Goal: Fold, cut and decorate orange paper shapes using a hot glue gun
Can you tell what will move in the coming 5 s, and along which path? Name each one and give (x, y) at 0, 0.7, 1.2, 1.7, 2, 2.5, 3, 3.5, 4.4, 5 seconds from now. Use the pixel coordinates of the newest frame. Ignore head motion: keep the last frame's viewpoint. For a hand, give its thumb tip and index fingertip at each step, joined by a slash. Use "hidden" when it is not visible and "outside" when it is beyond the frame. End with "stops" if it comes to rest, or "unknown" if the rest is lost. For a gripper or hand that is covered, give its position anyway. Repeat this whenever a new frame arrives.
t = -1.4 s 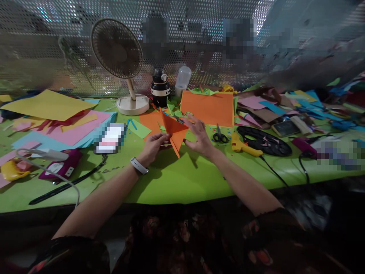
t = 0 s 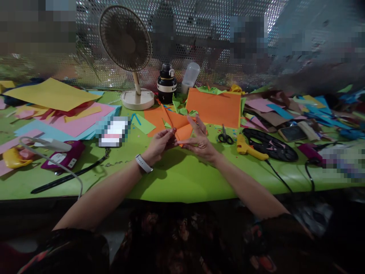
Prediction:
folded orange paper: (179, 129) (184, 137) (183, 128) (176, 140) (172, 132) (155, 115) (156, 115) (165, 116) (172, 128) (171, 130)
black-handled scissors: (224, 135) (224, 135) (224, 135) (224, 135) (224, 135) (224, 135) (224, 135) (224, 133) (222, 126) (200, 121)
left hand: (176, 129)/(174, 134) (180, 135)/(178, 140) (170, 126)/(173, 129) (176, 140)/(172, 140) (168, 131)/(167, 130) (146, 115)/(145, 114) (147, 114)/(146, 112) (155, 120)/(155, 118) (166, 128)/(166, 125) (167, 129)/(167, 127)
right hand: (182, 145)/(176, 143) (193, 129)/(190, 124) (188, 133)/(188, 123) (182, 142)/(180, 132) (186, 137)/(184, 130) (220, 111)/(219, 110) (263, 108)/(264, 107) (225, 135)/(226, 135) (222, 132)/(221, 126) (192, 128)/(193, 121)

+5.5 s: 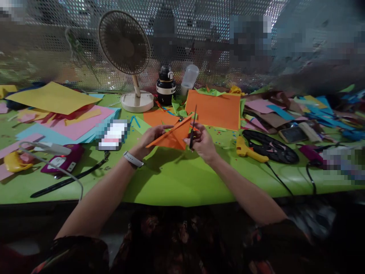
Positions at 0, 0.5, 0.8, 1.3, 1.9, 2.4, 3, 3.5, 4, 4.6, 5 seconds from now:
folded orange paper: (175, 137) (177, 131) (165, 118) (166, 117) (171, 122) stops
black-handled scissors: (193, 129) (199, 128) (197, 132) (185, 146) (185, 147) (185, 147) stops
left hand: (165, 131)/(170, 129) (180, 137)/(179, 142) (165, 124)/(165, 129) (167, 124)/(166, 130) (171, 127)/(171, 135) (171, 128)/(170, 135) (172, 128)/(171, 135) (171, 128)/(169, 134) (170, 128)/(170, 133) stops
right hand: (183, 140)/(190, 125) (188, 133)/(194, 126) (189, 137)/(189, 135) (178, 155)/(178, 152) (177, 153)/(177, 152) (178, 151)/(177, 152) stops

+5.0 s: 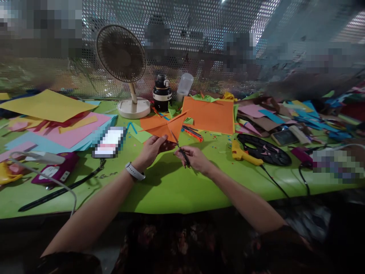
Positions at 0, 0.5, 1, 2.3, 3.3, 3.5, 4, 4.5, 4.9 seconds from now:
folded orange paper: (169, 129) (170, 131) (171, 132) (172, 132) (172, 132) (172, 131) (167, 131) (171, 133) (173, 140)
black-handled scissors: (181, 150) (181, 149) (181, 148) (182, 146) (181, 146) (182, 147) (197, 140) (204, 145) (205, 146)
left hand: (169, 136)/(169, 141) (170, 136)/(171, 143) (170, 138)/(170, 142) (172, 138)/(170, 143) (172, 139)/(172, 143) (172, 138)/(173, 143) (166, 134)/(164, 139) (166, 137)/(166, 139) (169, 143)/(170, 146)
right hand: (174, 155)/(177, 158) (174, 155)/(176, 157) (175, 154)/(178, 151) (175, 153)/(180, 150) (174, 154)/(180, 149) (175, 153)/(181, 149) (190, 145)/(194, 142) (204, 150)/(203, 147) (189, 148)/(184, 132)

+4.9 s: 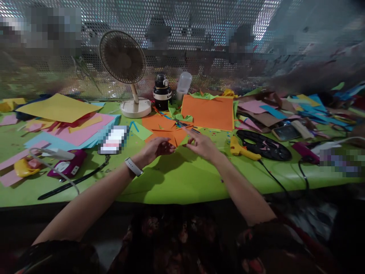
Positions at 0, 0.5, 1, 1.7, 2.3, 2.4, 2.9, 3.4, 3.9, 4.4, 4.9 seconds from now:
folded orange paper: (171, 137) (175, 140) (169, 149) (169, 152) (172, 155) (172, 155) (173, 156) (171, 154) stops
left hand: (168, 140)/(169, 143) (159, 127)/(162, 129) (167, 147)/(171, 143) (165, 151)/(168, 152) (167, 150)/(168, 152) (167, 151)/(168, 152) (167, 150)/(167, 152) (179, 170)/(177, 160) (173, 168)/(172, 158) stops
right hand: (187, 144)/(182, 129) (184, 145)/(176, 141) (176, 149)/(172, 147) (175, 148)/(176, 147) (177, 150)/(177, 149) (177, 150)/(177, 150) (178, 150)/(176, 146) stops

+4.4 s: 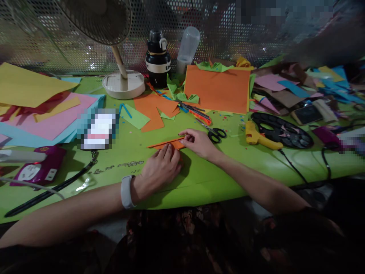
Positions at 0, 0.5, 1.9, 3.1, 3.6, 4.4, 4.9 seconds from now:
folded orange paper: (175, 144) (175, 144) (175, 144) (178, 143) (180, 143) (182, 146) (184, 144)
left hand: (179, 163)/(177, 153) (181, 163)/(179, 151) (181, 163)/(177, 153) (191, 171)/(178, 152) (193, 171)/(178, 155) (189, 146)/(175, 159) (192, 149)/(177, 159)
right hand: (181, 141)/(178, 137) (181, 142)/(178, 136) (181, 142)/(178, 137) (183, 137)/(180, 135) (181, 162)/(179, 144) (189, 159)/(185, 144) (188, 159)/(184, 143)

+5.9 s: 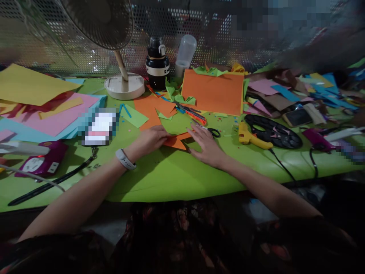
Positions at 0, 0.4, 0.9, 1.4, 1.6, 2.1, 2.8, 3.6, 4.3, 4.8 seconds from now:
left hand: (167, 138)/(172, 138) (167, 139)/(172, 139) (169, 141)/(172, 139) (170, 143)/(172, 139) (170, 143)/(172, 139) (170, 147)/(173, 142) (174, 147)/(175, 147) (174, 143)/(171, 144) stops
right hand: (188, 148)/(185, 128) (182, 148)/(179, 147) (182, 158)/(178, 144) (178, 152)/(178, 143) (180, 160)/(178, 144) (179, 151)/(179, 145) (185, 151)/(179, 145) (185, 150)/(179, 144) (184, 150)/(178, 146) (184, 155)/(178, 149)

